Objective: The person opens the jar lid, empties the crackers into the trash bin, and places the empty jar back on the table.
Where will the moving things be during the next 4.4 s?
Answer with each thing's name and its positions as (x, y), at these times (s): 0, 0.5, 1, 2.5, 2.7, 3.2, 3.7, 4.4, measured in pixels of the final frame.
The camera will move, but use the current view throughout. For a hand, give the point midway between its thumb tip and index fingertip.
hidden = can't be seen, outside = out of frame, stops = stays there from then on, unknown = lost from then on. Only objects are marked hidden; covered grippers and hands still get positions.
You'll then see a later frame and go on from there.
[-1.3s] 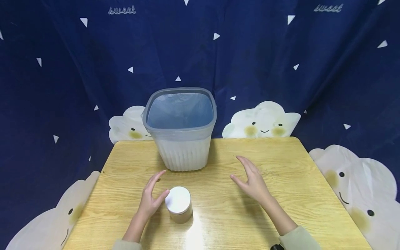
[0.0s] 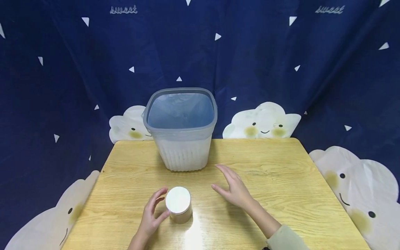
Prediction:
left hand: (169, 199) (171, 204) (173, 205) (177, 205) stops
right hand: (215, 174) (208, 177) (201, 180) (183, 198) (183, 199) (179, 201) stops

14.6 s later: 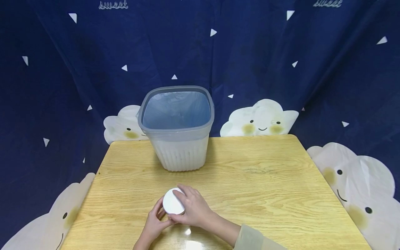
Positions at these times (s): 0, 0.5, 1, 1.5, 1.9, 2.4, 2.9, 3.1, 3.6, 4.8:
white round jar lid: (176, 201) (176, 201) (175, 201) (175, 201) (175, 201) (176, 201) (176, 202) (176, 202) (176, 201) (185, 190)
right hand: (173, 204) (173, 204) (173, 203) (173, 203) (173, 203) (174, 204) (174, 204) (175, 204) (175, 203) (184, 193)

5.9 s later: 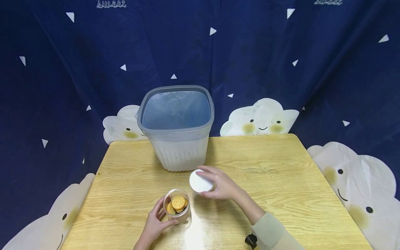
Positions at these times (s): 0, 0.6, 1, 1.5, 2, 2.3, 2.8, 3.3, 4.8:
white round jar lid: (201, 181) (211, 178) (218, 176) (225, 176) (231, 175) (235, 175) (240, 175) (243, 177) (248, 182)
right hand: (200, 183) (210, 180) (216, 178) (223, 176) (229, 175) (233, 175) (238, 176) (241, 177) (246, 181)

